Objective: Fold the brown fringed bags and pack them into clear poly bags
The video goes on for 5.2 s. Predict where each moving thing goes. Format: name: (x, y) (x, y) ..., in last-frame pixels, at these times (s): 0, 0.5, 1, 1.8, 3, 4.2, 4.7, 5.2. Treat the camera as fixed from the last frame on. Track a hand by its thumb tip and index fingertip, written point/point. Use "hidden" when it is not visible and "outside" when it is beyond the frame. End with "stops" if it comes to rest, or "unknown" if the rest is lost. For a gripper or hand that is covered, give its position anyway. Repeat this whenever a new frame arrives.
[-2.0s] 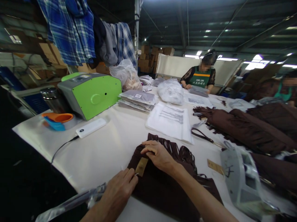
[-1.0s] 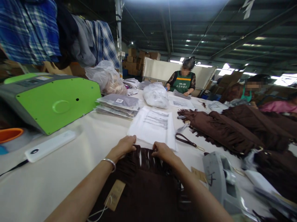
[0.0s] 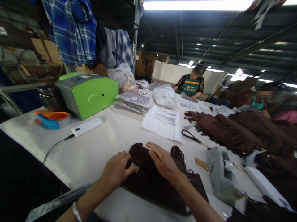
left hand: (133, 165)/(129, 164) (127, 169)/(123, 171) (133, 157)/(128, 160) (137, 169)/(139, 173) (176, 148)/(177, 150) (183, 177)/(182, 180) (172, 150)/(172, 152) (171, 150)/(170, 152)
right hand: (150, 153)/(146, 146) (137, 163)/(135, 150) (134, 178)/(137, 160) (146, 170)/(144, 171) (189, 156)/(183, 154) (201, 183)/(205, 186) (150, 208)/(143, 195) (211, 215)/(208, 214)

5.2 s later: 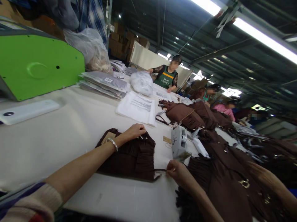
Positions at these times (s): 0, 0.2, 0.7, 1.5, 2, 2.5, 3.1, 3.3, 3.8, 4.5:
left hand: (144, 132)/(144, 134) (145, 132)/(144, 134) (146, 133)/(146, 135) (141, 169)/(141, 171) (139, 149)/(140, 151) (105, 134)/(108, 126) (140, 162)/(139, 161) (139, 166)/(140, 166) (135, 160)/(137, 154) (142, 145)/(140, 148)
right hand: (170, 173)/(168, 173) (168, 171)/(166, 170) (147, 155)/(144, 149) (154, 162)/(152, 156) (153, 150)/(151, 151) (155, 150)/(152, 145) (151, 153)/(149, 153) (149, 150)/(148, 152) (143, 157)/(141, 158) (144, 158)/(142, 160)

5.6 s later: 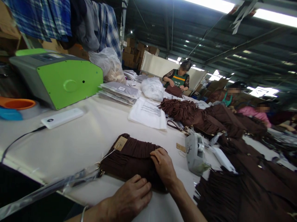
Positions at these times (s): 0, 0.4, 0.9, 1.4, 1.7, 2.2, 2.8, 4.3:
brown fringed bag with paper tag: (135, 162) (134, 162) (135, 162) (134, 162) (134, 164) (133, 166) (139, 165) (133, 145)
plastic-wrapped strap: (51, 189) (51, 189) (51, 189) (51, 189) (51, 189) (51, 189) (65, 182) (133, 169)
right hand: (153, 157)/(149, 157) (156, 161)/(153, 161) (150, 164)/(153, 147) (136, 161)/(140, 141) (126, 131)/(124, 131) (132, 137)/(128, 132) (112, 172)/(113, 149) (148, 166)/(148, 166)

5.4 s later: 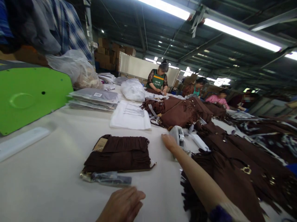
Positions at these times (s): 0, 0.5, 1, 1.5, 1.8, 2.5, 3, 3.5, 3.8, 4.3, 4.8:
brown fringed bag: (213, 182) (213, 182) (213, 182) (213, 182) outside (249, 195) (234, 186) stops
small translucent tissue sheet: hidden hidden hidden hidden hidden hidden hidden hidden outside (140, 172) (125, 172)
left hand: (138, 201)/(142, 200) (141, 214)/(145, 215) unknown
right hand: (160, 142)/(161, 139) (179, 189)/(179, 192) unknown

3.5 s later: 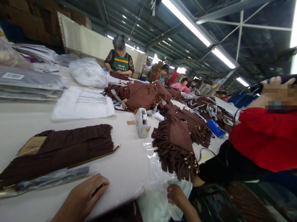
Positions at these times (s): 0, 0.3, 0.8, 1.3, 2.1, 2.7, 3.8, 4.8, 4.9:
brown fringed bag with paper tag: (64, 150) (64, 150) (64, 150) (64, 150) (68, 150) (77, 137) stops
small translucent tissue sheet: hidden (164, 169) (79, 165) (59, 167) (59, 140) (61, 131) stops
left hand: (106, 187)/(107, 187) (114, 191)/(119, 176) (79, 170)/(80, 175) (57, 171)/(59, 174) (40, 131)/(41, 126) (76, 117)/(78, 119) (83, 112)/(83, 114) stops

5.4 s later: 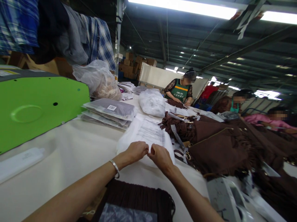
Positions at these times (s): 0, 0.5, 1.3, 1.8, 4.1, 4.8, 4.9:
brown fringed bag with paper tag: (134, 205) (134, 205) (134, 205) (134, 205) outside outside outside
small translucent tissue sheet: (128, 215) (128, 215) (128, 215) (128, 215) outside outside outside
clear printed poly bag: (147, 137) (147, 141) (144, 149) (145, 146) outside outside outside
left hand: (147, 151)/(146, 153) (122, 139)/(125, 141) (116, 158)/(112, 162) (114, 160)/(110, 159) outside outside outside
right hand: (151, 153)/(152, 153) (169, 163)/(168, 164) (168, 183)/(177, 183) (172, 180)/(178, 181) unknown

